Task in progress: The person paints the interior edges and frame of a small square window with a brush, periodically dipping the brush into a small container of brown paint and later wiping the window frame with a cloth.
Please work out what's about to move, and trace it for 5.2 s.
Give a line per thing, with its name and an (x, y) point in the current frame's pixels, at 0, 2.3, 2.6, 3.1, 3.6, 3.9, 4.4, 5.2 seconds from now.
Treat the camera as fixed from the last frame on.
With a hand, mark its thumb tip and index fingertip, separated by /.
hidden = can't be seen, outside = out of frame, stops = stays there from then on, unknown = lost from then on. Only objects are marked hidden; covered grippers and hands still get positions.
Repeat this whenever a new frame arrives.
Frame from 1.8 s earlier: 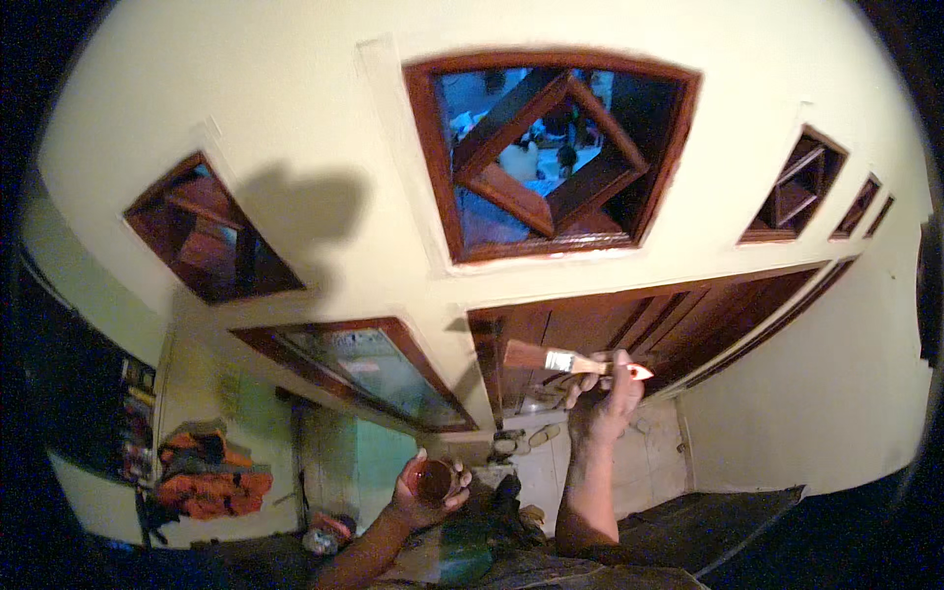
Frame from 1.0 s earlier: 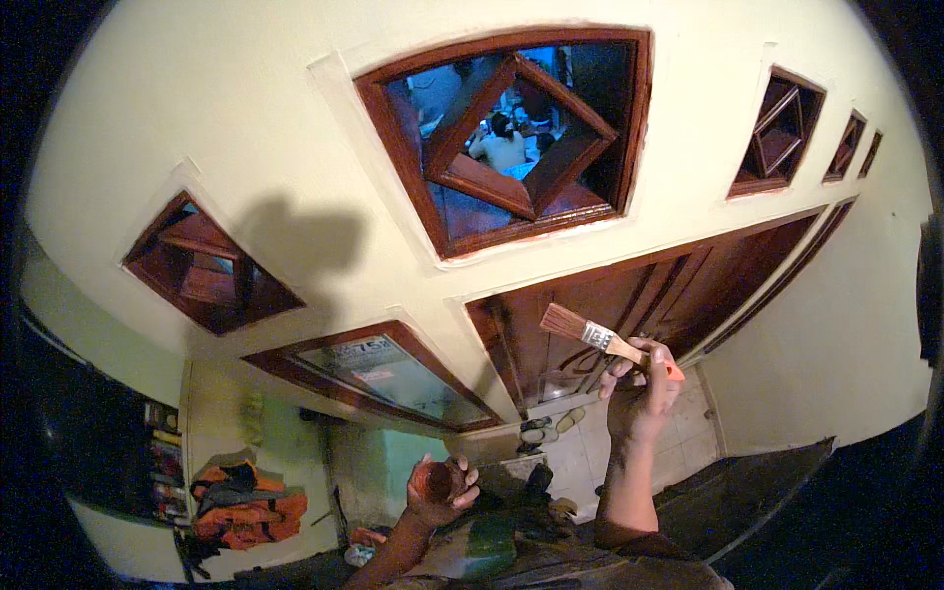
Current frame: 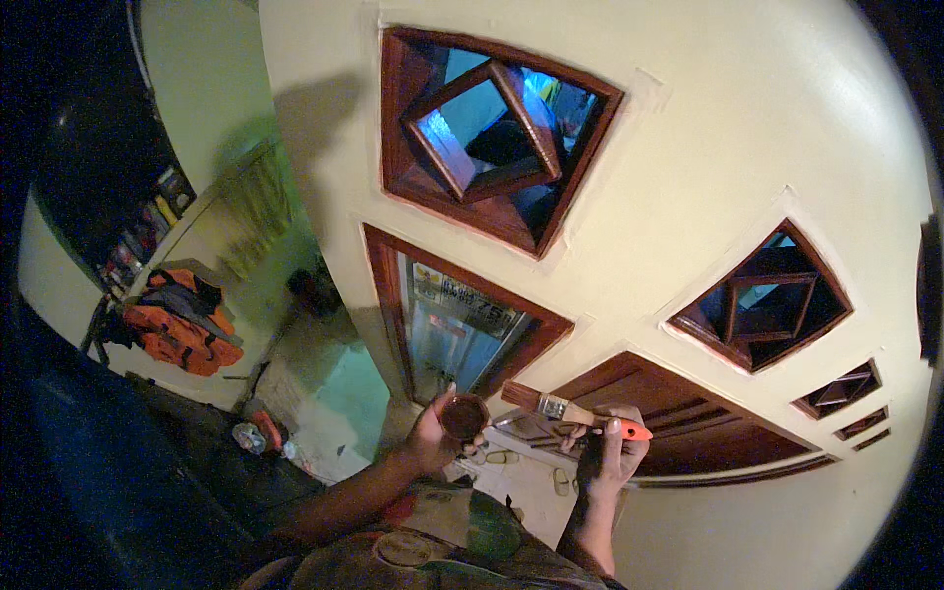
paintbrush with orange-tipped wooden handle: (575, 413) (444, 405) (416, 388) (386, 372) (359, 370) (368, 361) stops
small cup of brown paint: (465, 417) (410, 402) (390, 393) (365, 380) (343, 385) (352, 376) stops
crumpled stained cloth rag: hidden (478, 519) (513, 514) (499, 247) (505, 204) (502, 206) (508, 207) hidden
left hand: (449, 385)/(482, 408) (401, 370)/(432, 388) (384, 361)/(414, 378) (352, 351)/(382, 364) (327, 356)/(352, 365) (332, 347)/(357, 355) (341, 349)/(363, 361) (341, 352)/(366, 360)
right hand: (612, 420)/(603, 414) (467, 520)/(473, 514) (535, 510)/(538, 503) (485, 309)/(497, 285) (478, 249)/(512, 214) (499, 241)/(517, 209) (485, 249)/(509, 213) (501, 239)/(511, 218)

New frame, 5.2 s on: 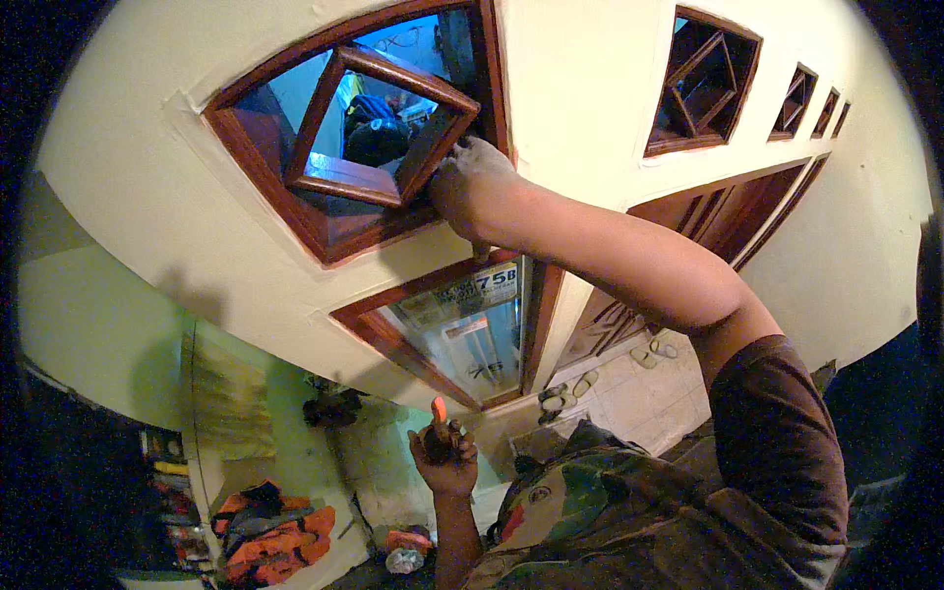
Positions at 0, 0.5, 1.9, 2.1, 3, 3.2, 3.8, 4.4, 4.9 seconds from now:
paintbrush with orange-tipped wooden handle: (440, 419) (447, 417) (471, 426) (475, 425) (460, 426) (426, 437) (355, 453) (380, 441) (399, 422)
small cup of brown paint: (440, 442) (449, 441) (471, 447) (473, 446) (464, 436) (446, 441) (393, 464) (410, 465) (426, 450)
crumpled stained cloth rag: hidden hidden hidden hidden (564, 350) (585, 380) (437, 141) (442, 198) (440, 221)
left hand: (412, 433)/(438, 419) (418, 433)/(441, 422) (434, 437)/(468, 415) (436, 438)/(466, 415) (431, 423)/(466, 411) (413, 432)/(449, 414) (368, 460)/(390, 430) (376, 459)/(402, 440) (390, 445)/(414, 426)
right hand: (457, 212)/(447, 188) (459, 251)/(427, 176) (445, 225)/(415, 173) (447, 210)/(430, 175) (584, 344)/(568, 329) (577, 366)/(565, 368) (435, 222)/(438, 165) (477, 199)/(459, 155) (444, 244)/(449, 178)

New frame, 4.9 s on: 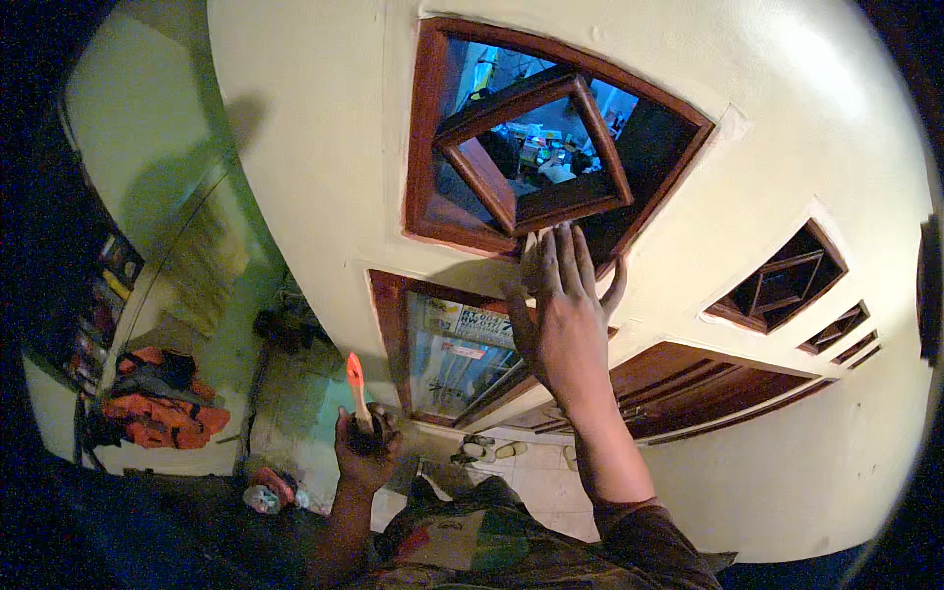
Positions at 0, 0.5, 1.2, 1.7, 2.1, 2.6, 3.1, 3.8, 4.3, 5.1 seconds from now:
paintbrush with orange-tipped wooden handle: (358, 395) (369, 393) (373, 411) (381, 411) (375, 420) (380, 414) (376, 415) (377, 413) (387, 434) (395, 454)
small cup of brown paint: (367, 434) (375, 431) (379, 448) (385, 452) (380, 458) (385, 451) (381, 451) (382, 448) (391, 467) (396, 486)
crumpled stained cloth rag: (529, 263) (538, 257) (552, 238) hidden hidden hidden hidden hidden hidden (525, 395)
left hand: (337, 410)/(370, 407) (347, 404)/(379, 407) (351, 420)/(382, 422) (359, 424)/(390, 427) (354, 432)/(386, 433) (355, 424)/(390, 426) (353, 424)/(388, 428) (355, 418)/(391, 424) (360, 438)/(397, 441) (366, 453)/(403, 460)
right hand: (520, 284)/(559, 233) (538, 283)/(549, 236) (503, 148)/(508, 136) (485, 128)/(485, 128) (496, 120)/(495, 120) (494, 116)/(491, 116) (492, 110)/(489, 109) (480, 106)/(477, 103) (492, 114)/(493, 110) (550, 411)/(555, 386)

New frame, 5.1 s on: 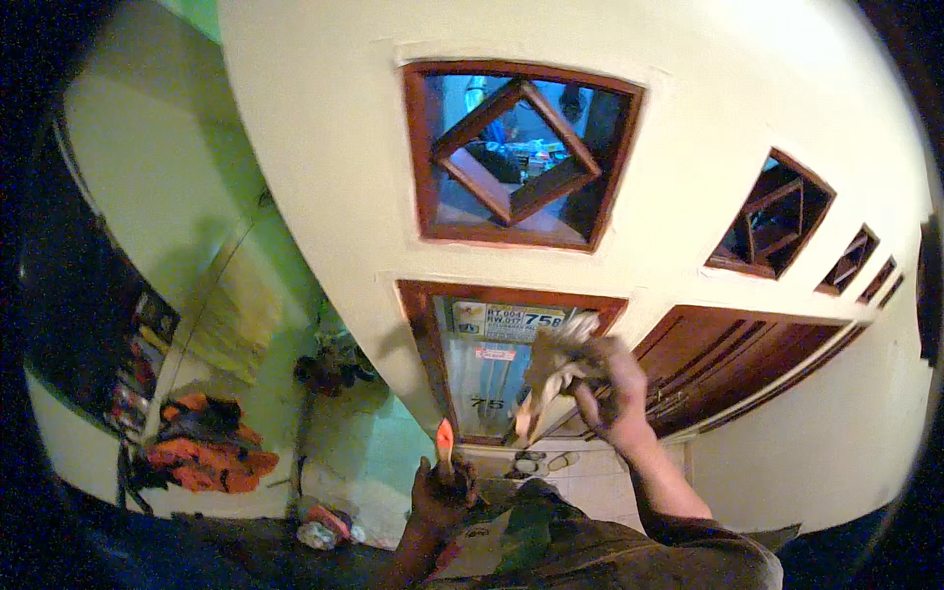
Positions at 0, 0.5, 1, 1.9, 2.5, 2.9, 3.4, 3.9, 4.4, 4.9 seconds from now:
paintbrush with orange-tipped wooden handle: (445, 453) (431, 455) (388, 459) (382, 457) (366, 460) (371, 443) (376, 445) (382, 440) stops
small cup of brown paint: (448, 484) (441, 484) (409, 495) (406, 494) (396, 494) (399, 477) (402, 477) stops
crumpled stained cloth rag: (555, 369) (538, 490) hidden hidden (420, 100) (424, 96) (428, 93) (431, 90) (438, 102) (467, 93)
left hand: (418, 456)/(454, 457) (410, 453)/(454, 459) (377, 470)/(416, 468) (377, 472)/(415, 464) (366, 473)/(401, 464) (368, 459)/(403, 451) (370, 459)/(407, 452) (379, 455)/(414, 447) stops
right hand: (581, 382)/(580, 354) (525, 492)/(524, 475) (442, 234)/(452, 193) (488, 120)/(482, 122) (451, 108)/(454, 107) (438, 119)/(442, 114) (448, 106)/(454, 97) (450, 119)/(457, 104) (496, 133)/(499, 123) (442, 101)/(469, 89)

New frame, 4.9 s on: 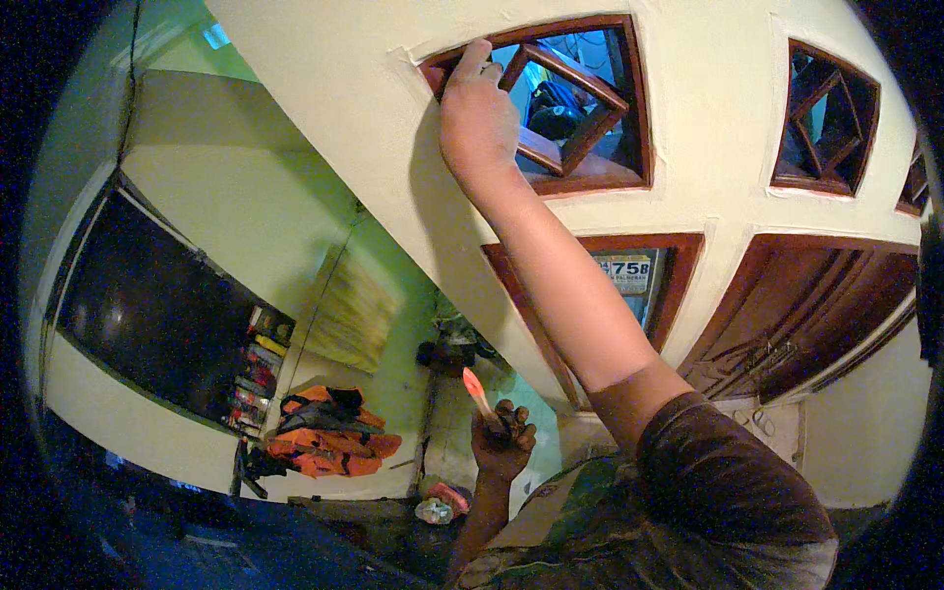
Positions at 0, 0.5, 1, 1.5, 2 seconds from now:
paintbrush with orange-tipped wooden handle: (482, 403) (470, 414) (519, 462) (557, 443) (500, 433)
small cup of brown paint: (500, 432) (488, 447) (536, 467) (560, 453) (510, 460)
crumpled stained cloth rag: (488, 69) (345, 208) (615, 431) (614, 324) (470, 82)
left hand: (474, 414)/(507, 407) (461, 427)/(494, 420) (499, 450)/(530, 453) (527, 434)/(543, 449) (480, 440)/(512, 435)
right hand: (461, 84)/(480, 66) (417, 242)/(383, 195) (619, 416)/(620, 409) (621, 346)/(622, 300) (457, 89)/(474, 72)

